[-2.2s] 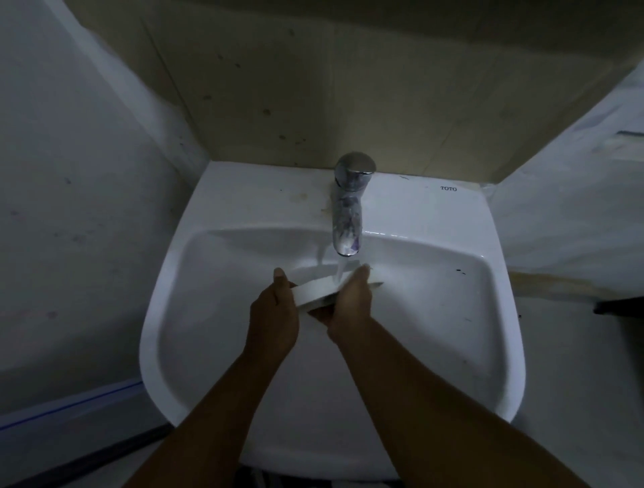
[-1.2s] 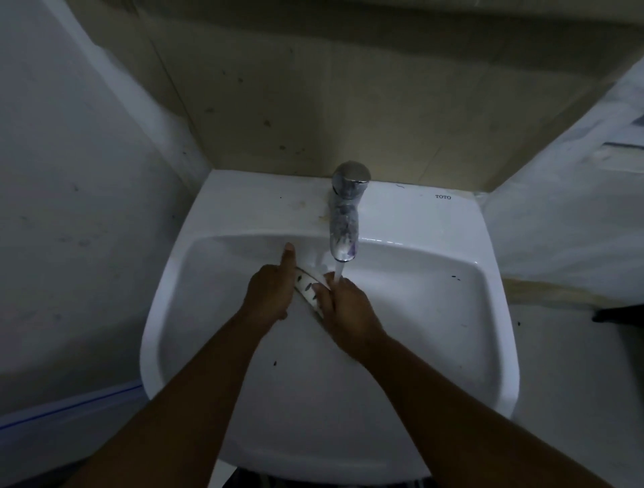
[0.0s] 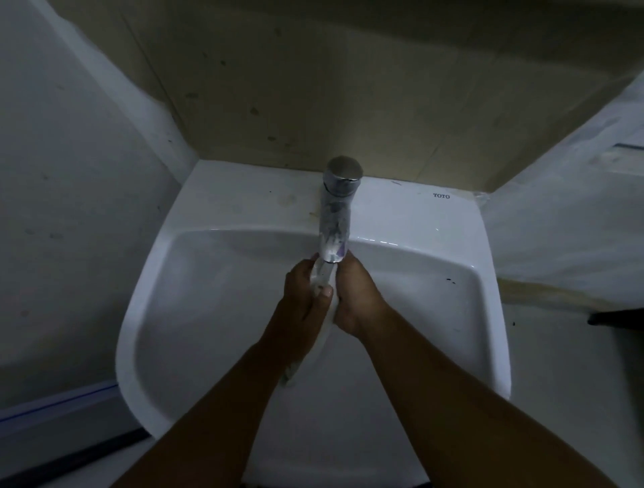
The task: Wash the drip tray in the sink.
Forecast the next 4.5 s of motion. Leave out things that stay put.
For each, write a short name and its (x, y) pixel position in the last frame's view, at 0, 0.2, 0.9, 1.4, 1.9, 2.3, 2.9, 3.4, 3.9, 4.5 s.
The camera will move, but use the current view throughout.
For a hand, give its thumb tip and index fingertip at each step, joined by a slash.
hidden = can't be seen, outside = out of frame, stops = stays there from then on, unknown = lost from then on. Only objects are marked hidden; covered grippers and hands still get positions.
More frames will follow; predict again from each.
white slotted drip tray: (318, 322) (321, 296) (309, 307) (312, 296) (309, 307) (306, 301) (307, 305) (312, 317) (308, 326) (348, 287)
left hand: (328, 287)/(317, 259) (339, 310)/(312, 259) (318, 332)/(296, 297) (306, 314)/(292, 295) (314, 323)/(297, 294) (315, 325)/(305, 323) (334, 316)/(320, 304) (335, 321)/(299, 285) (316, 359)/(322, 308) (325, 318)/(309, 296)
right hand: (317, 247)/(317, 263) (335, 271)/(320, 272) (331, 282)/(333, 292) (325, 267)/(326, 274) (318, 266)/(314, 273) (296, 297)/(315, 273) (312, 285)/(302, 282) (309, 266)/(308, 268) (302, 289)/(306, 294) (340, 274)/(336, 291)

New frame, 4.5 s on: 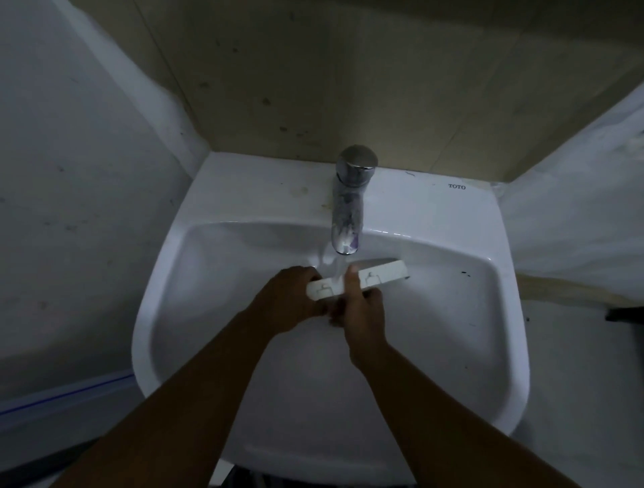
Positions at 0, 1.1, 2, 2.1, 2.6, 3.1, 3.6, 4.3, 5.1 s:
white slotted drip tray: (360, 280) (360, 292) (321, 282) (325, 273) (343, 276) (335, 277) (327, 282) (325, 321) (319, 296)
left hand: (337, 312)/(321, 289) (287, 255)/(338, 292) (319, 262)/(318, 265) (331, 264)/(331, 269) (358, 287)/(356, 270) (351, 296)/(348, 279) (345, 285)/(339, 286) (313, 256)/(338, 272) (272, 263)/(294, 263)
right hand: (352, 267)/(348, 284) (315, 294)/(321, 299) (319, 288)/(321, 292) (326, 281)/(322, 274) (365, 267)/(347, 260) (351, 252)/(328, 255) (357, 258)/(323, 262) (330, 259)/(316, 273) (338, 292)/(329, 284)

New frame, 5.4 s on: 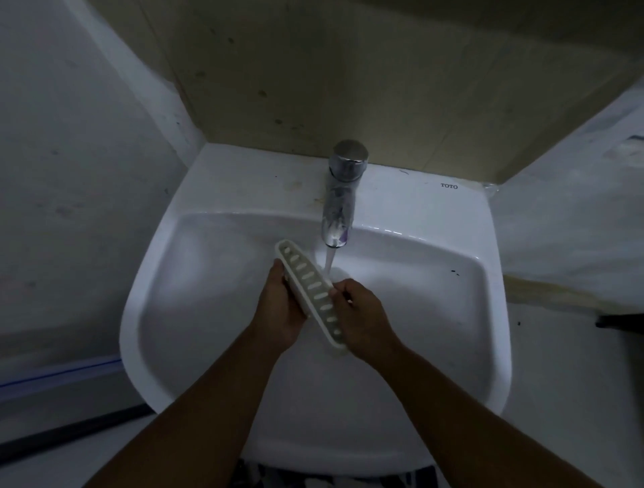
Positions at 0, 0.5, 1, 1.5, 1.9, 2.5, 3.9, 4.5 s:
white slotted drip tray: (312, 294) (316, 316) (314, 309) (311, 281) (321, 280) (349, 277) (279, 228) (214, 290)
left hand: (280, 257)/(314, 266) (311, 275)/(339, 298) (307, 273)/(337, 317) (255, 259)/(268, 267) (256, 261)/(271, 270) (298, 243)/(322, 253) (320, 234)/(280, 226) (409, 300)/(345, 280)
right hand: (333, 289)/(328, 298) (348, 272)/(349, 280) (343, 275)/(326, 277) (358, 280)/(346, 267) (382, 265)/(370, 273) (394, 293)/(396, 281) (369, 264)/(362, 216) (285, 337)/(294, 302)

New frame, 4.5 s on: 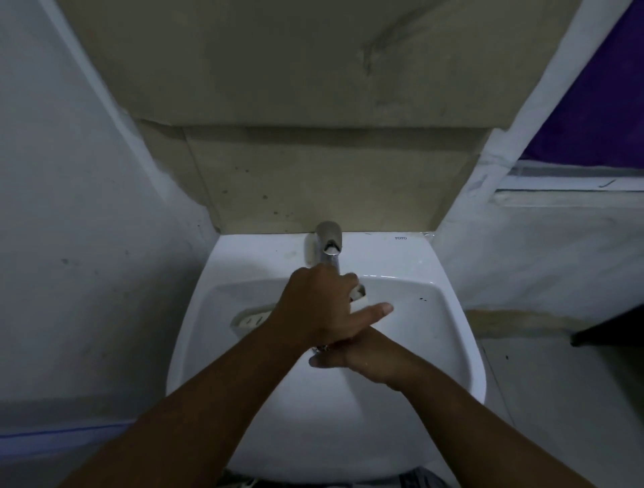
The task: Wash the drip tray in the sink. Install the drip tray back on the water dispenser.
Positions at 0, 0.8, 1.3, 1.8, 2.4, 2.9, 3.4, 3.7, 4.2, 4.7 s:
white slotted drip tray: (258, 320) (251, 341) (331, 302) (341, 274) (517, 238) outside outside outside outside outside
left hand: (386, 300)/(343, 298) (371, 344)/(332, 336) (306, 251)/(320, 268) (267, 259)/(288, 259) (428, 220)/(445, 225) outside outside outside outside outside
right hand: (308, 356)/(308, 333) (355, 356)/(361, 358) (366, 319)/(344, 342) (411, 263)/(397, 268) (596, 231)/(574, 234) outside outside outside outside outside

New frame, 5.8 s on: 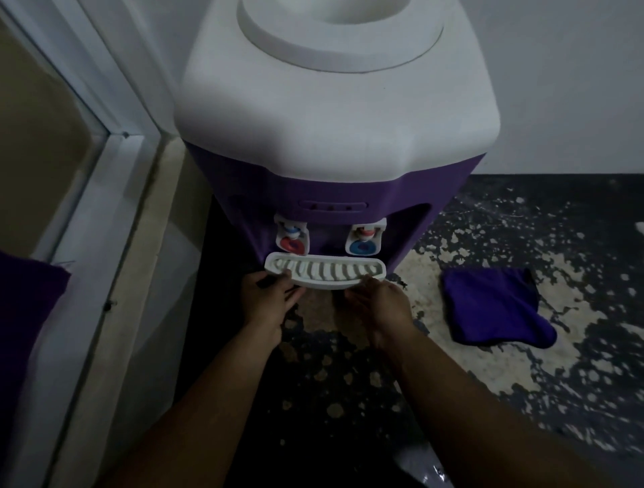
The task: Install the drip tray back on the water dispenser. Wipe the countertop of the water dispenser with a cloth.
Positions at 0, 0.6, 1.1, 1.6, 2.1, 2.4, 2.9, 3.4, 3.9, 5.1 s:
purple cloth: (495, 307) (495, 307) (495, 307) (495, 307) (495, 307) (495, 307) (495, 307) (495, 307) (495, 307) (443, 293)
left hand: (289, 272)/(288, 272) (289, 269)/(283, 272) (288, 269)/(285, 271) (282, 256)/(273, 263) (281, 259)/(276, 268) (283, 251)/(268, 261) (286, 251)/(271, 262) (285, 253)/(277, 264) (283, 254)/(280, 272) (299, 353)/(288, 335)
right hand: (364, 280)/(355, 277) (359, 275)/(354, 278) (358, 270)/(353, 278) (363, 256)/(354, 280) (366, 271)/(360, 283) (365, 258)/(366, 276) (363, 257)/(362, 272) (367, 265)/(359, 268) (372, 259)/(367, 280) (439, 309)/(452, 281)

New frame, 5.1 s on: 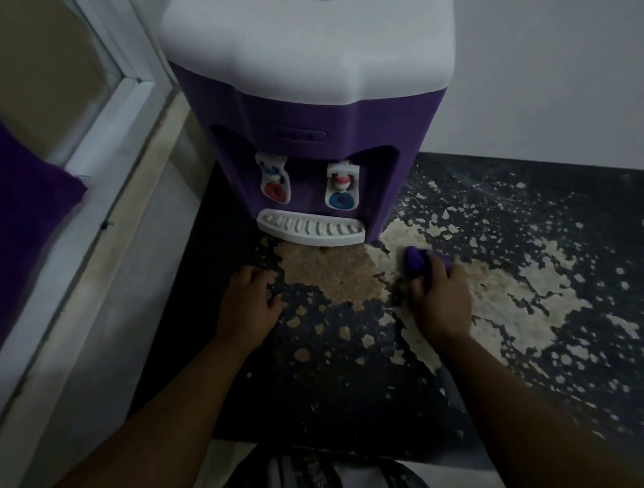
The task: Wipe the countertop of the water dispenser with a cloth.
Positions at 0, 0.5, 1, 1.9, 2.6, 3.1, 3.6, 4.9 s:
purple cloth: (424, 263) (328, 260) (304, 252) (261, 248) (236, 240) (228, 243) (224, 257) (227, 245)
left hand: (278, 300)/(269, 283) (269, 291)/(264, 280) (258, 279)/(257, 277) (229, 283)/(227, 279) (226, 285)/(225, 279) (208, 300)/(206, 301) (192, 299)/(191, 311) (173, 294)/(185, 309)
right hand: (416, 275)/(433, 250) (311, 269)/(329, 250) (291, 263)/(314, 246) (263, 258)/(272, 247) (236, 245)/(249, 228) (227, 249)/(241, 230) (226, 289)/(229, 272) (225, 270)/(226, 247)

